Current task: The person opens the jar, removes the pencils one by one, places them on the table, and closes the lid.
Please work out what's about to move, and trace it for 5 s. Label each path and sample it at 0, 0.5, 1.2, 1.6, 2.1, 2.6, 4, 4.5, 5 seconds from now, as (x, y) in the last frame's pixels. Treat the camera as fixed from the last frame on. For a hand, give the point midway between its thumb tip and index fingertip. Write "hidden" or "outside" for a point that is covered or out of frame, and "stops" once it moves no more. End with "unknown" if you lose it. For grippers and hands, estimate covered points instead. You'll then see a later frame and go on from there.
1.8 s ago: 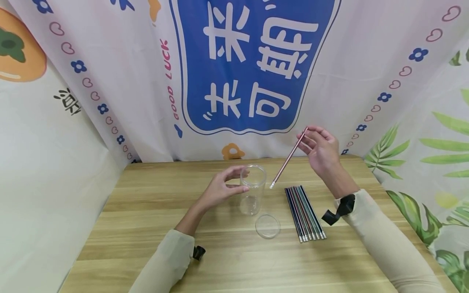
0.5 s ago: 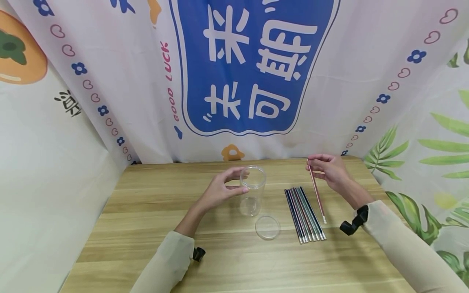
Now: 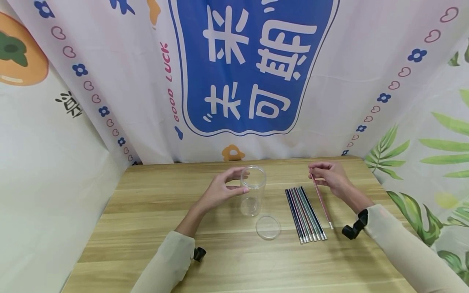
red striped pencil: (322, 201) (322, 205) (319, 208) (318, 211) (317, 212) (317, 212) (315, 216) stops
right hand: (303, 167) (303, 174) (302, 181) (299, 185) (298, 187) (298, 187) (265, 215) (262, 224) (260, 228)

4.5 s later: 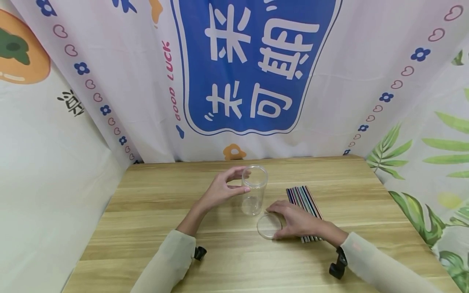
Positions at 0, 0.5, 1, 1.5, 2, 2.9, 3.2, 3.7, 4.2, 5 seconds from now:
clear round plastic lid: (269, 226) (269, 227) (273, 224) (285, 207) (289, 188) (272, 174) (266, 174) (257, 174) stops
right hand: (263, 223) (262, 227) (267, 220) (279, 206) (283, 190) (266, 176) (260, 174) (253, 175) stops

